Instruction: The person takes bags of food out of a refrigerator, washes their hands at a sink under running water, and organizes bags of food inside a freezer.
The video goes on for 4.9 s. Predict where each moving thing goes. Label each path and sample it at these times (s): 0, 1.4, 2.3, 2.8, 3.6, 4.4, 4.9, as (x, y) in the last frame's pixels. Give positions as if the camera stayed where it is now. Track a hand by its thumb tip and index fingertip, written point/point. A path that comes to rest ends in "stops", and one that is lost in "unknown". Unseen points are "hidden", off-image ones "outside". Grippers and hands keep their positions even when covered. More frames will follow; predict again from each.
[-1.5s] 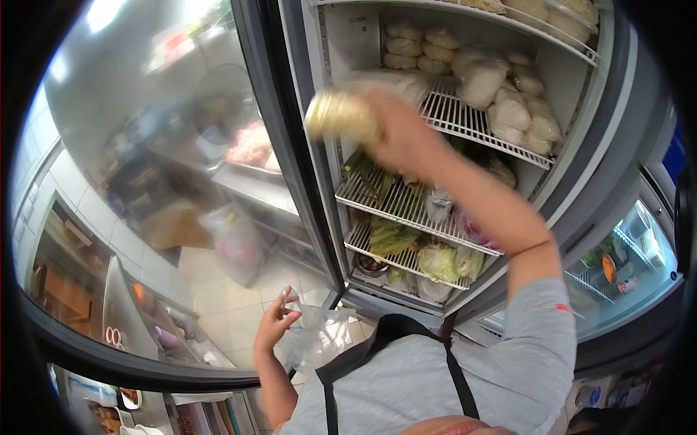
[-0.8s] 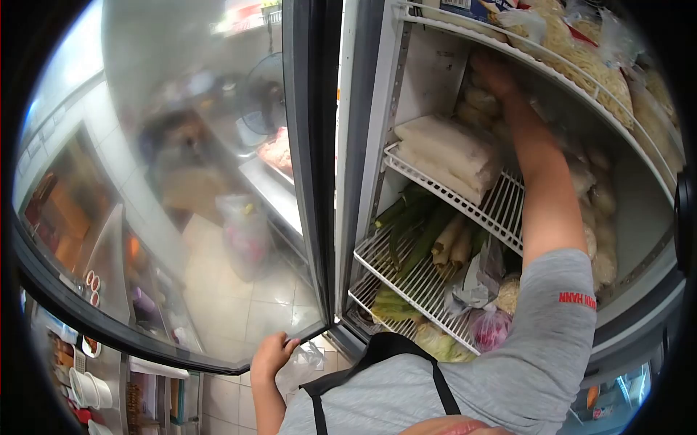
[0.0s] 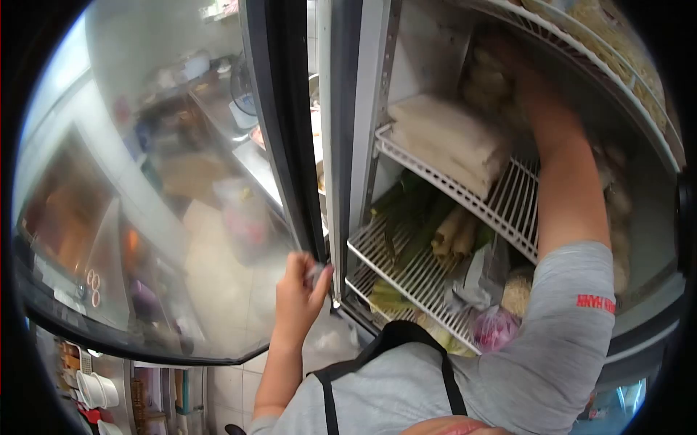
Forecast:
small bag of yellow noodles: (487, 60) hidden hidden hidden (533, 106) hidden hidden
large noodle bag with blue print: (518, 291) (518, 291) (529, 334) (414, 347) (466, 332) (493, 79) (444, 60)
thin clear plastic bag: (330, 337) hidden (317, 388) (326, 409) (292, 369) (297, 373) (292, 366)
glass refrigerator door: (169, 201) (176, 219) stops

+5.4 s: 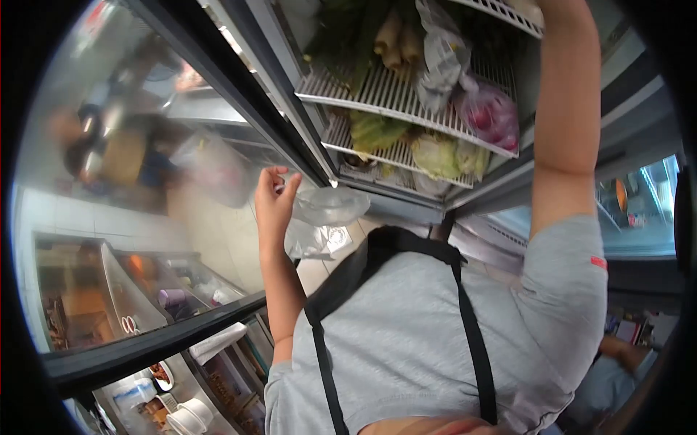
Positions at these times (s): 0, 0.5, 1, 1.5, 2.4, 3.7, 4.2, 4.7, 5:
plastic tub of tomatoes: hidden hidden hidden (433, 159) outside outside stops
thin clear plastic bag: (328, 230) (351, 225) (343, 235) (339, 241) (253, 298) (312, 260) (307, 266) (300, 268) (295, 266)

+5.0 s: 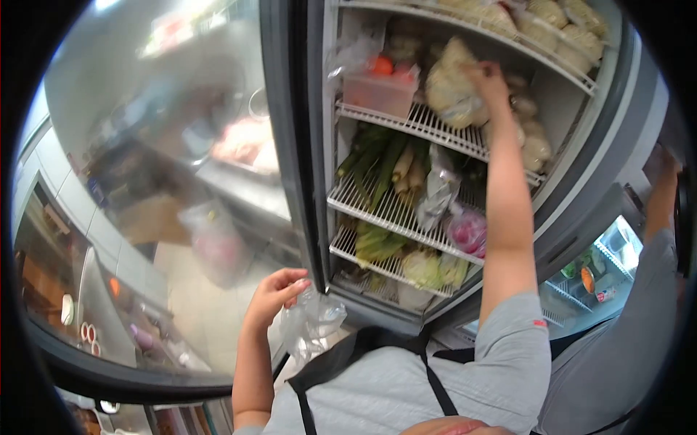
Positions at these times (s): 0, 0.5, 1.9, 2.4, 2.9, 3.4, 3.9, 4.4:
bag of round noodle nests: (456, 85) (458, 81) (449, 65) hidden hidden hidden hidden hidden
thin clear plastic bag: (313, 324) (309, 319) (339, 295) (324, 306) (308, 292) (320, 283) (322, 301) (341, 294)
left hand: (304, 285)/(305, 275) (287, 275)/(295, 264) (338, 249)/(341, 240) (312, 271)/(316, 261) (290, 253)/(293, 241) (293, 254)/(293, 235) (301, 271)/(300, 258) (324, 256)/(326, 240)
right hand: (463, 66)/(481, 66) (469, 69)/(477, 62) (358, 74)/(346, 52) (357, 50)/(360, 51) (368, 65)/(371, 53) (394, 101)/(401, 88) (385, 61)/(389, 56) (441, 45)/(449, 37)

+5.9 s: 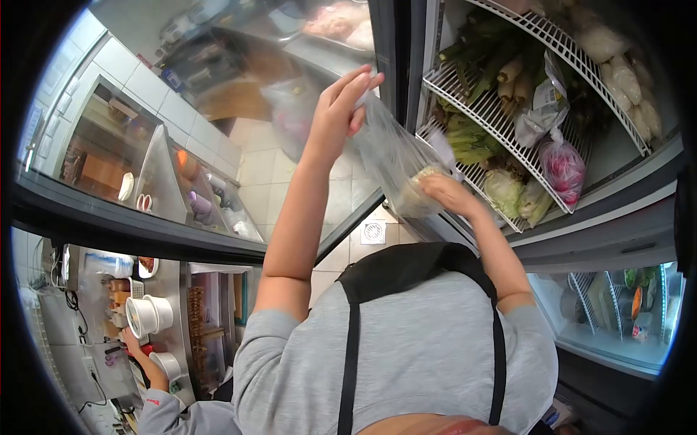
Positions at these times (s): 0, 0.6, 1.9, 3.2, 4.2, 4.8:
thin clear plastic bag: (396, 161) (399, 188) (402, 171) (404, 216) (451, 170) (447, 133)
bundle of pale noodles: (421, 189) (397, 204) (404, 168) (402, 224) (454, 152) (437, 127)
left hand: (357, 75)/(372, 70) (407, 171)/(381, 119) (382, 153)/(382, 154) (392, 200)/(400, 199) (430, 163)/(455, 178) (447, 140)/(436, 106)
right hand: (425, 195)/(418, 185) (391, 145)/(391, 140) (405, 189)/(397, 187) (404, 204)/(405, 188) (444, 177)/(464, 137) (449, 153)/(472, 120)

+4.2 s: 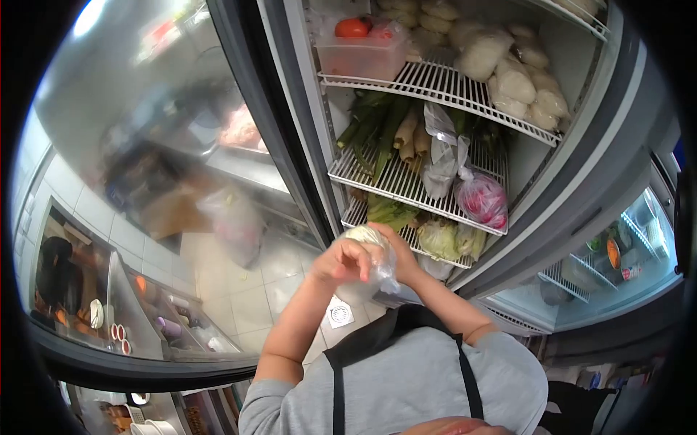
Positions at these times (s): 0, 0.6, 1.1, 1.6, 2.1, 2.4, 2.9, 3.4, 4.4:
thin clear plastic bag: (365, 264) (354, 230) (406, 137) outside hidden hidden hidden hidden hidden
bundle of pale noodles: (363, 248) (344, 227) (393, 130) outside hidden hidden hidden hidden hidden
glass refrigerator door: (163, 207) (163, 207) (163, 207) (163, 207) (170, 205) (213, 229) (244, 321) (441, 287) (411, 187)
left hand: (337, 276)/(367, 274) (356, 236)/(338, 207) (326, 179)/(328, 135) (198, 381)/(169, 360) (205, 367)/(216, 360) (240, 338)/(253, 337) (281, 384)/(293, 388) (292, 393)/(301, 391) (267, 261)/(266, 264)
right hand: (367, 266)/(372, 225) (360, 248)/(373, 207) (425, 143)/(432, 113) outside (384, 19)/(395, 12) (510, 290)/(501, 235) (498, 359)/(501, 337) (430, 375)/(425, 351) (319, 280)/(322, 280)

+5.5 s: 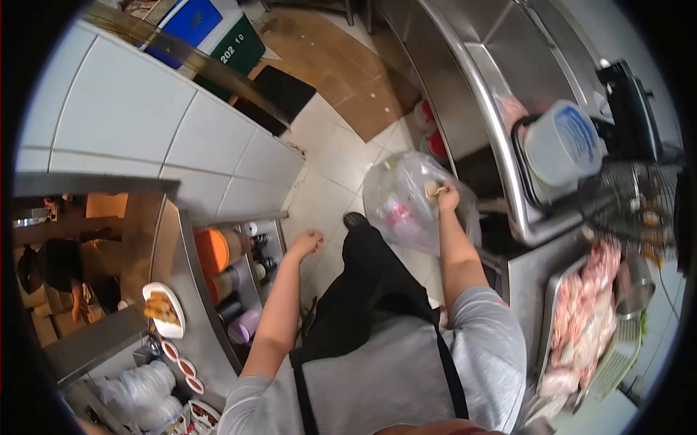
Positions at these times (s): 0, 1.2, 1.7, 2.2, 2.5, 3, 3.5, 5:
chrome faucet handle: hidden (517, 4) (517, 4) (523, 4) outside hidden hidden outside
left hand: (322, 232)/(322, 237) (285, 30)/(283, 36) outside outside outside outside outside outside
right hand: (441, 188)/(443, 184) (411, 125)/(418, 132) outside (525, 6)/(530, 14) outside outside outside outside

